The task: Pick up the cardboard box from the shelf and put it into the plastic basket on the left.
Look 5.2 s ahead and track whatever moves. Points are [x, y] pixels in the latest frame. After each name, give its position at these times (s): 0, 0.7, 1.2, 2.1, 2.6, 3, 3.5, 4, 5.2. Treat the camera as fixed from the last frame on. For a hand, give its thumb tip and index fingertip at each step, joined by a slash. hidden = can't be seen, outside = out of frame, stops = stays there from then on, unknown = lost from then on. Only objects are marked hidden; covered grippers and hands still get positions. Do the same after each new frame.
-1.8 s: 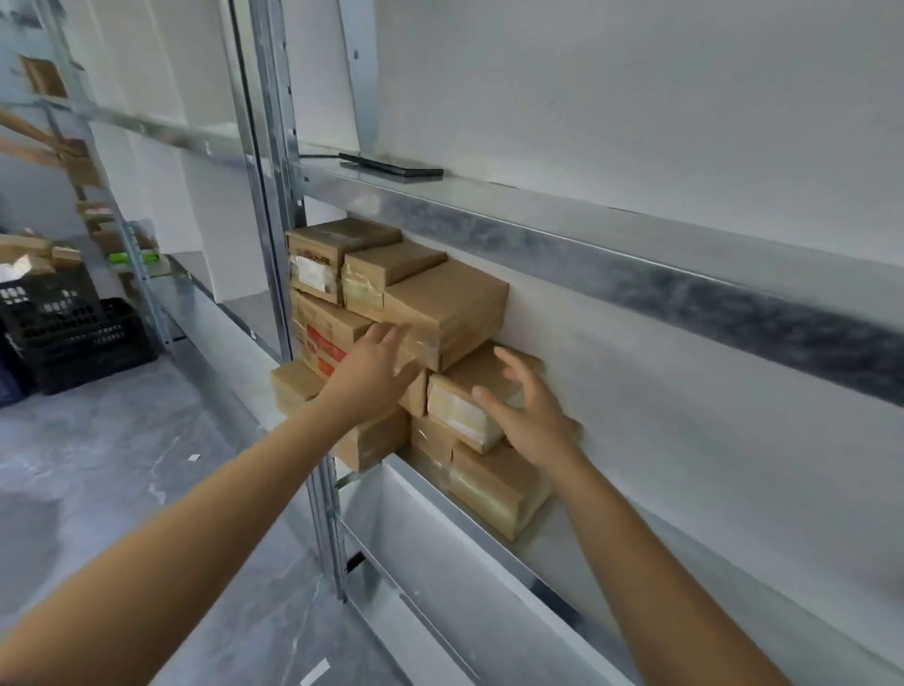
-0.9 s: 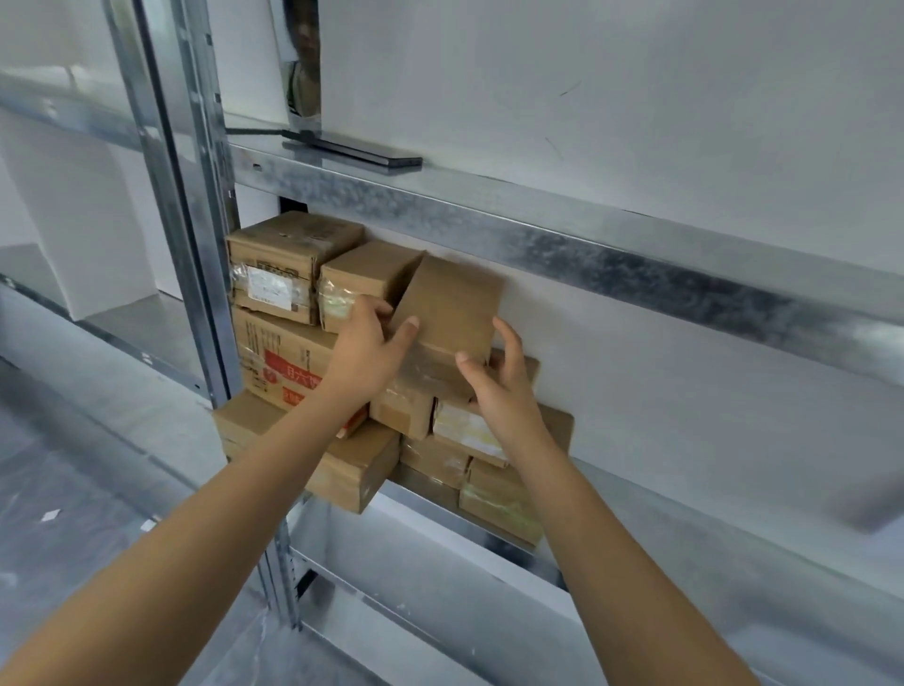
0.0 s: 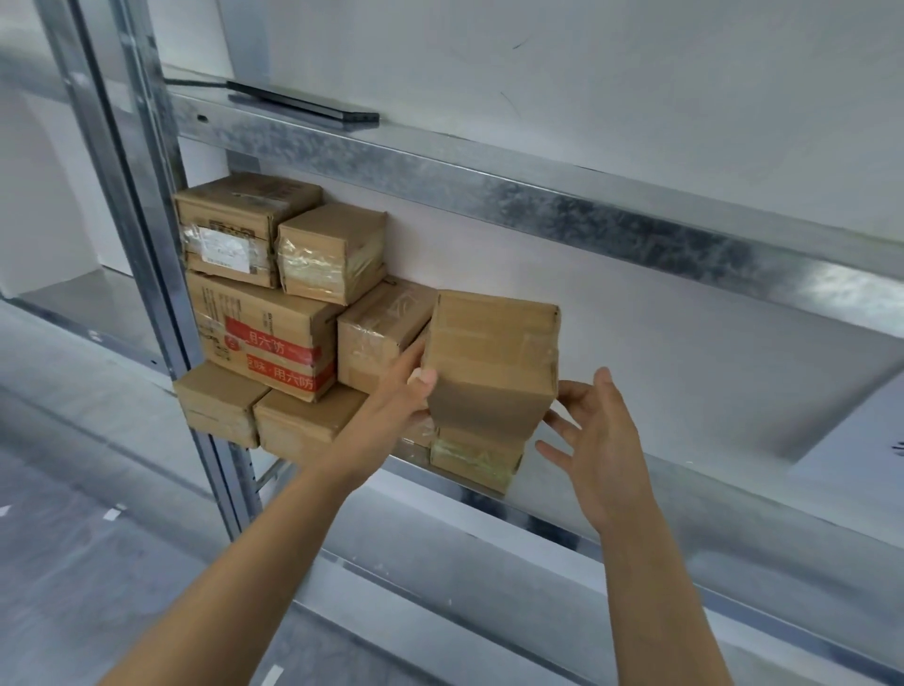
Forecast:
cardboard box with pink note and red-marked label: [492, 364] [563, 417] outside hidden hidden hidden hidden hidden hidden
left hand: [447, 356]/[444, 325] [500, 390]/[518, 418] [820, 627]/[794, 552] unknown
right hand: [593, 369]/[544, 382] [623, 424]/[621, 399] outside unknown

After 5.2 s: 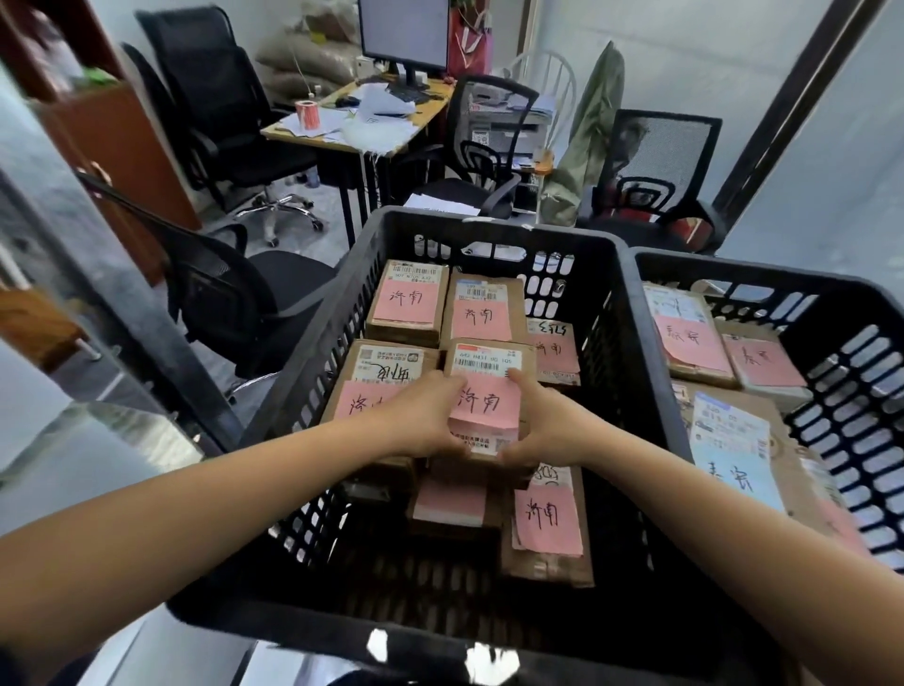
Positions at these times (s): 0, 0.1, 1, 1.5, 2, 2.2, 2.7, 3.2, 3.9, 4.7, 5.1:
cardboard box with pink note and red-marked label: [487, 399] [486, 401] [481, 421] stops
left hand: [476, 443]/[468, 380] [478, 456]/[472, 396] [459, 459]/[442, 413] [229, 616]/[201, 528] unknown
right hand: [491, 461]/[507, 359] [488, 469]/[505, 363] [488, 462]/[487, 376] [235, 653]/[211, 446] unknown

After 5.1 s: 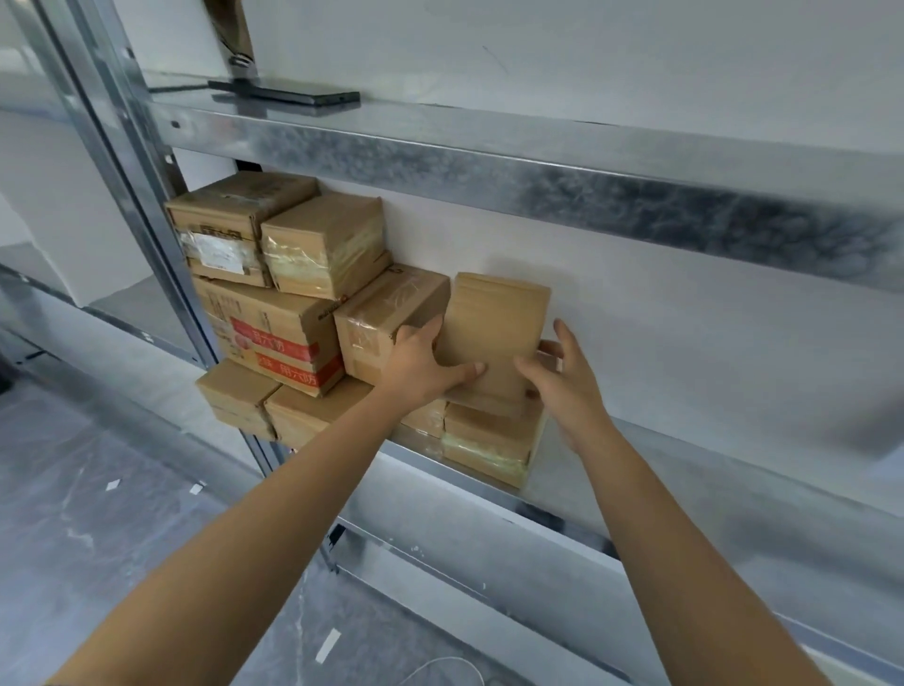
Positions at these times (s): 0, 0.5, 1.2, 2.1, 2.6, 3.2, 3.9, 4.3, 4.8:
white-taped cardboard box with pink note: [492, 339] [569, 373] outside hidden hidden hidden hidden hidden hidden
left hand: [487, 365]/[453, 330] [501, 340]/[510, 364] outside unknown
right hand: [512, 352]/[553, 315] [660, 390]/[621, 385] unknown

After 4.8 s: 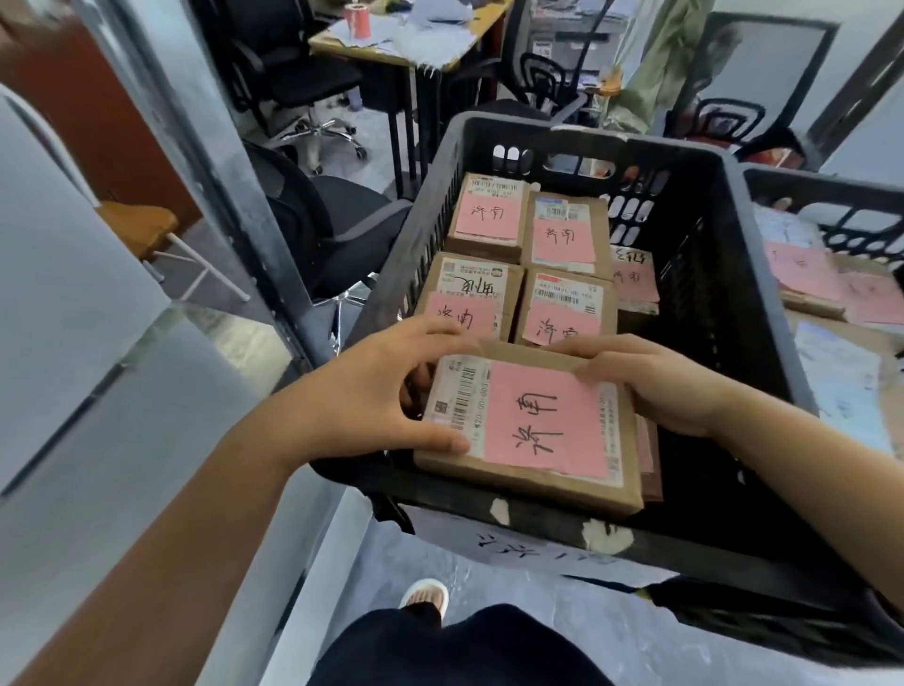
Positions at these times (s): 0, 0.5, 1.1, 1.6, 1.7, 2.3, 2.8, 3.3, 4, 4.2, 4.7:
white-taped cardboard box with pink note: [534, 424] [488, 452] [482, 446] [470, 430] [459, 433] [472, 446] [476, 476] hidden hidden hidden hidden
left hand: [474, 443]/[497, 334] [441, 462]/[465, 401] [438, 423]/[441, 410] [446, 392]/[435, 397] [443, 406]/[436, 408] [478, 405]/[474, 349] [413, 483]/[383, 393] outside unknown
right hand: [564, 374]/[531, 361] [519, 430]/[508, 394] [519, 410]/[531, 388] [520, 424]/[533, 404] [515, 426]/[526, 400] [541, 414]/[548, 377] [558, 416]/[561, 334] [477, 446]/[476, 350] unknown

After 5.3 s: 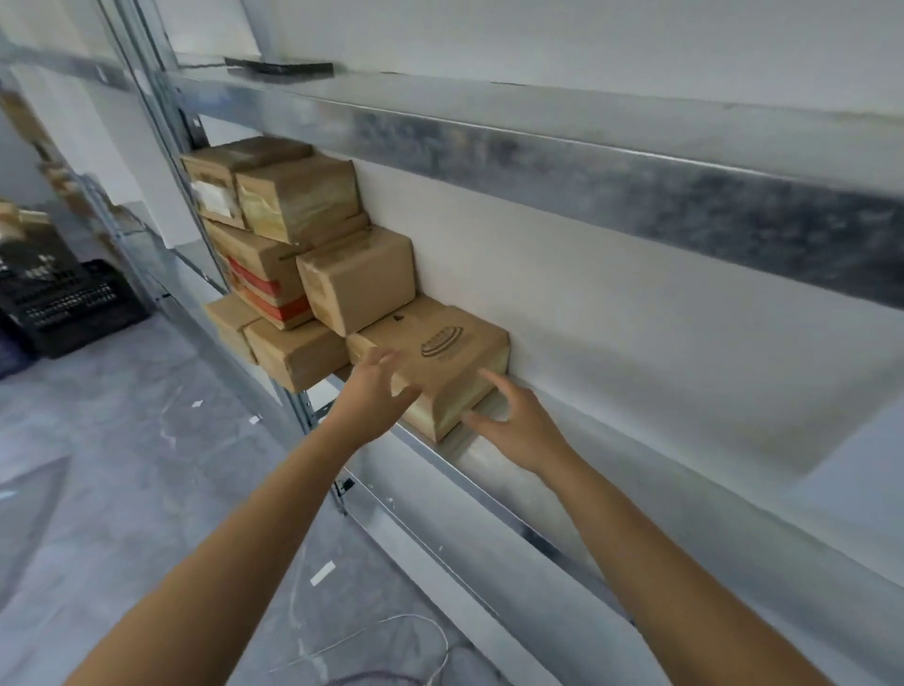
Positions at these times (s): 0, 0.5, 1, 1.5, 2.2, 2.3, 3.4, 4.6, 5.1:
cardboard box with blue note: [449, 368] [445, 367] [463, 383] [616, 472] hidden hidden hidden hidden hidden
left hand: [423, 383]/[407, 349] [415, 379]/[406, 340] [426, 425]/[431, 373] [546, 430]/[559, 404] unknown
right hand: [460, 412]/[475, 365] [429, 390]/[451, 364] [450, 417]/[489, 381] [650, 543]/[683, 519] unknown

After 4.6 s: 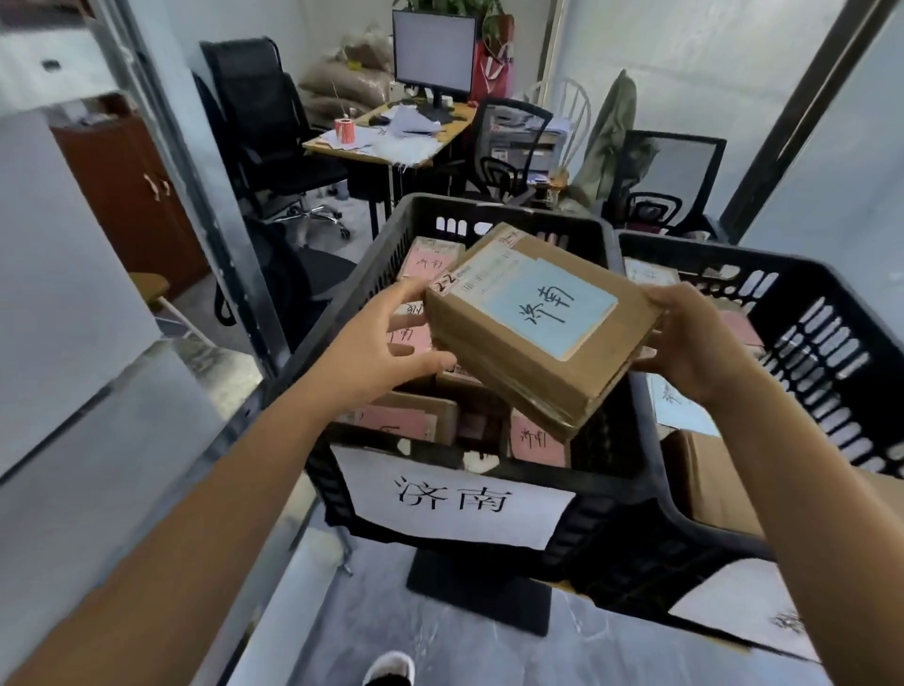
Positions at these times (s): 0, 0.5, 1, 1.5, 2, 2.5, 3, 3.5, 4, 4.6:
white-taped cardboard box with pink note: [403, 421] [403, 421] [403, 421] [403, 421] [403, 421] [403, 421] [390, 429] [394, 425] [410, 355] [415, 292]
cardboard box with blue note: [541, 325] [518, 234] [569, 239] [566, 255] [579, 328] [579, 320] [556, 322] [530, 327] [579, 262] [541, 316]
left hand: [455, 351]/[434, 266] [485, 247]/[467, 208] [533, 237]/[523, 236] [533, 278]/[528, 272] [501, 308]/[512, 255] [415, 430]/[442, 393] [425, 449]/[448, 404] [435, 440]/[459, 402] [446, 319]/[463, 277] [444, 236]/[445, 232]
right hand: [640, 297]/[609, 296] [584, 241]/[572, 239] [619, 237]/[625, 228] [591, 239]/[607, 230] [698, 297]/[643, 292] [682, 272]/[631, 281] [660, 280]/[623, 288] [637, 293]/[601, 290] [686, 232]/[658, 236] [642, 274]/[613, 280]

